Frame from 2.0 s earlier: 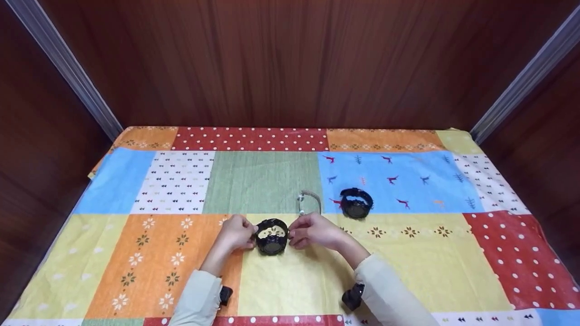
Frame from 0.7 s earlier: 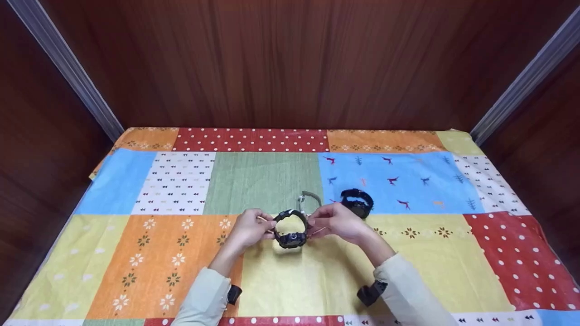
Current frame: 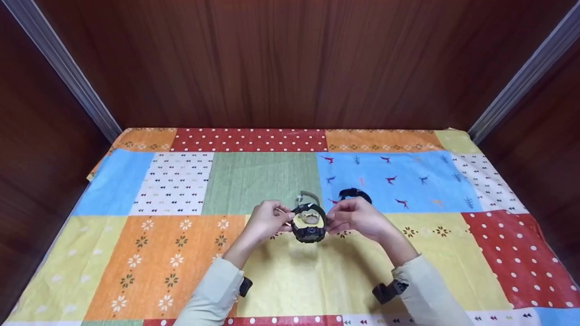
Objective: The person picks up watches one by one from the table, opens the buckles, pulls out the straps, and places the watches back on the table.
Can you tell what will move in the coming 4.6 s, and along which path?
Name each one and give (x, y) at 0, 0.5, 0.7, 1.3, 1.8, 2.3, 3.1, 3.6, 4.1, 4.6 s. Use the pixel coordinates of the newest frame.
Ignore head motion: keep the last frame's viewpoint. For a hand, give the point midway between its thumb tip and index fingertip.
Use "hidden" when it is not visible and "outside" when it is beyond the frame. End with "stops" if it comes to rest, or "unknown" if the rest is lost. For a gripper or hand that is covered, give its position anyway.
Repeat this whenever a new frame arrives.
chunky black digital watch: (309, 230) (318, 229) (319, 228) (319, 224) stops
left hand: (297, 212) (307, 209) (307, 208) (308, 204) (309, 202) (313, 203) (323, 199) (324, 200) (323, 203) (320, 204)
right hand: (331, 215) (340, 213) (341, 212) (341, 208) (339, 204) (334, 202) stops

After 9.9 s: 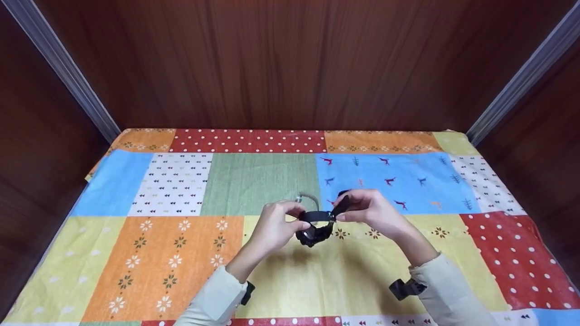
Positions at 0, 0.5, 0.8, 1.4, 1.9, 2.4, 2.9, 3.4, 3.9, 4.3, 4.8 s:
left hand: (313, 216) (317, 213) (321, 216) (320, 221) (321, 222) (322, 217) (331, 211) (332, 214) stops

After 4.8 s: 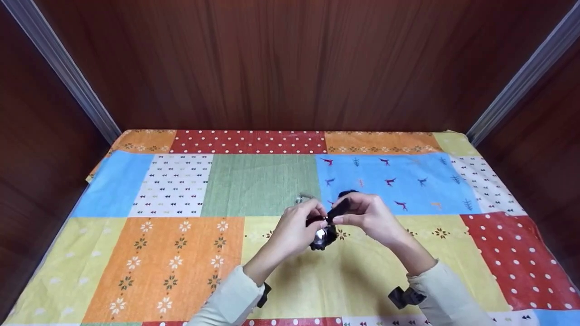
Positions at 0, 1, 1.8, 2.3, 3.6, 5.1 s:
left hand: (330, 217) (325, 214) (323, 217) (323, 217) (322, 219) (316, 214)

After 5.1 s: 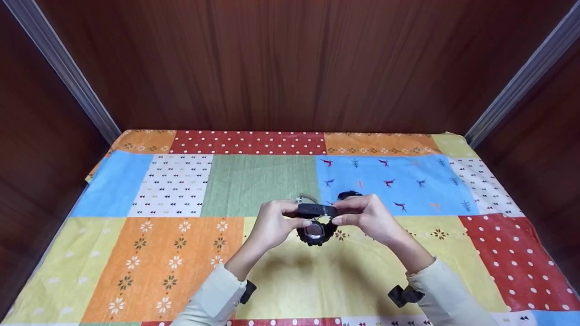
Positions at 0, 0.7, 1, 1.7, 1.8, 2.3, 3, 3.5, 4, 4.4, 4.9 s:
left hand: (316, 214) (310, 212) (309, 211) (311, 214) (311, 214) (311, 214) (309, 213) (309, 213) (308, 214) (308, 214) (300, 207)
right hand: (334, 212) (336, 213) (336, 213) (336, 214) (336, 215) (339, 216) (342, 212) (343, 212) (343, 212) (344, 212) (351, 207)

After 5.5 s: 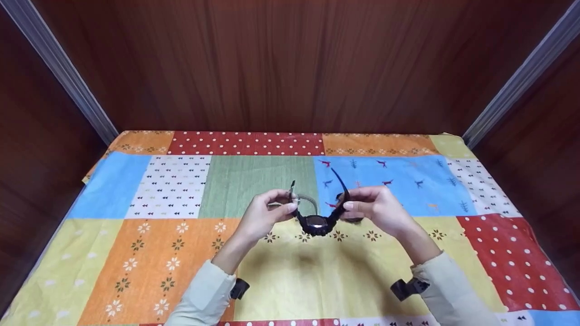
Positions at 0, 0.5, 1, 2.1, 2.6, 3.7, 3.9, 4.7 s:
chunky black digital watch: (316, 225) (306, 221) (290, 222) (266, 232) stops
left hand: (300, 200) (290, 193) (274, 195) (256, 210) (255, 210) (252, 210) (251, 207) (279, 195)
right hand: (344, 200) (332, 194) (312, 202) (288, 219) (289, 219) (337, 201) (351, 200) (373, 205)

